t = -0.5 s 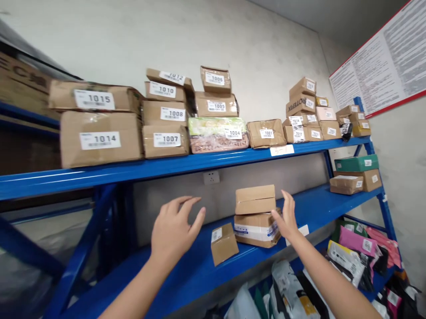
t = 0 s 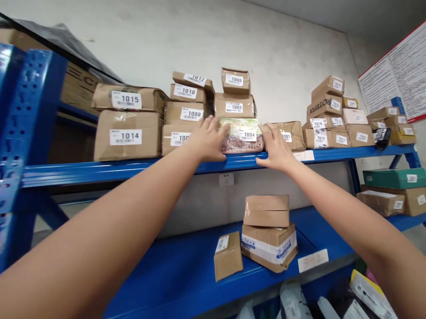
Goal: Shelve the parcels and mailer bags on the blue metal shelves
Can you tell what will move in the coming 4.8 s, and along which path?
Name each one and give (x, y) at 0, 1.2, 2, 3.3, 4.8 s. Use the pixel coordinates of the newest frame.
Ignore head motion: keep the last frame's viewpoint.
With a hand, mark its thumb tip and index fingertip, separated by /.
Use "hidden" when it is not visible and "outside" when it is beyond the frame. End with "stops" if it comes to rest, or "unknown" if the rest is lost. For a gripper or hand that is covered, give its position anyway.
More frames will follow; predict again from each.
parcel stack: green-pink 1004, boxes 1005 and 1006: (236, 122) (231, 122) (233, 120) (245, 96) (277, 95)
left hand: (223, 155)/(229, 122) (233, 156)/(243, 125) (233, 145)/(237, 122) unknown
right hand: (257, 158)/(255, 126) (255, 152)/(247, 125) (251, 155)/(257, 116) (261, 118)/(259, 89) (283, 109)/(297, 110)

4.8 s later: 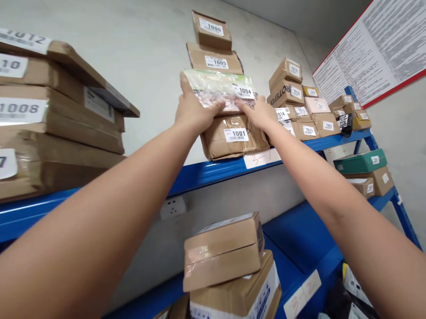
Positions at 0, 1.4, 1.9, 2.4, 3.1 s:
parcel stack: green-pink 1004, boxes 1005 and 1006: (218, 80) (229, 86) stops
crumpled brown parcel 1001: (234, 137) hidden (233, 135) (237, 134) (235, 127)
right hand: (232, 99)/(254, 102) (265, 127)/(289, 107) (265, 130)/(291, 110) (278, 102)/(298, 93) (278, 92)/(289, 83)

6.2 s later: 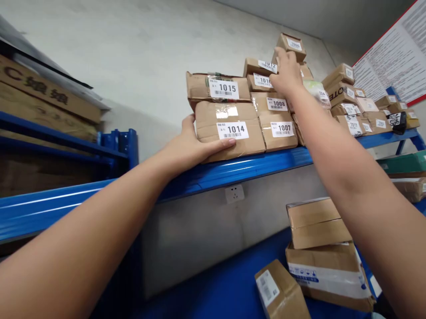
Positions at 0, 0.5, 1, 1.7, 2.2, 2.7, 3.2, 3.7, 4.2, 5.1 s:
small narrow cardboard box: (281, 292) (281, 292) (281, 292) (281, 292) (281, 292) (281, 292) (279, 292) (268, 279) (275, 282) (258, 287)
brown box with large shipping label: (318, 222) (318, 222) (318, 222) (328, 214) (352, 200) (369, 195) (324, 199) (303, 219) (311, 217) (307, 218)
cardboard box with blue-and-white tape: (328, 273) (328, 273) (328, 273) (337, 263) (395, 252) (333, 249) (325, 257) stops
left hand: (237, 139)/(199, 116) (237, 146)/(210, 117) unknown
right hand: (272, 82)/(272, 52) (260, 88)/(255, 60) (319, 170)/(317, 145) (331, 287)/(344, 224) (396, 274)/(381, 205) (384, 209)/(386, 200) (329, 220)/(342, 198) (322, 227)/(324, 208) (320, 223)/(319, 193) (324, 205)/(306, 198)

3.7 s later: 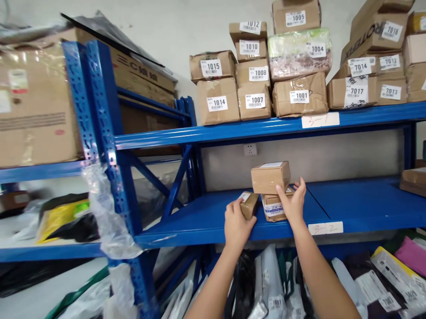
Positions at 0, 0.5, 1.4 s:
left hand: (247, 215)/(243, 199) (242, 226)/(260, 223) (234, 206)/(232, 206)
right hand: (278, 186)/(299, 177) (275, 183)/(293, 164) (289, 173)/(286, 165)

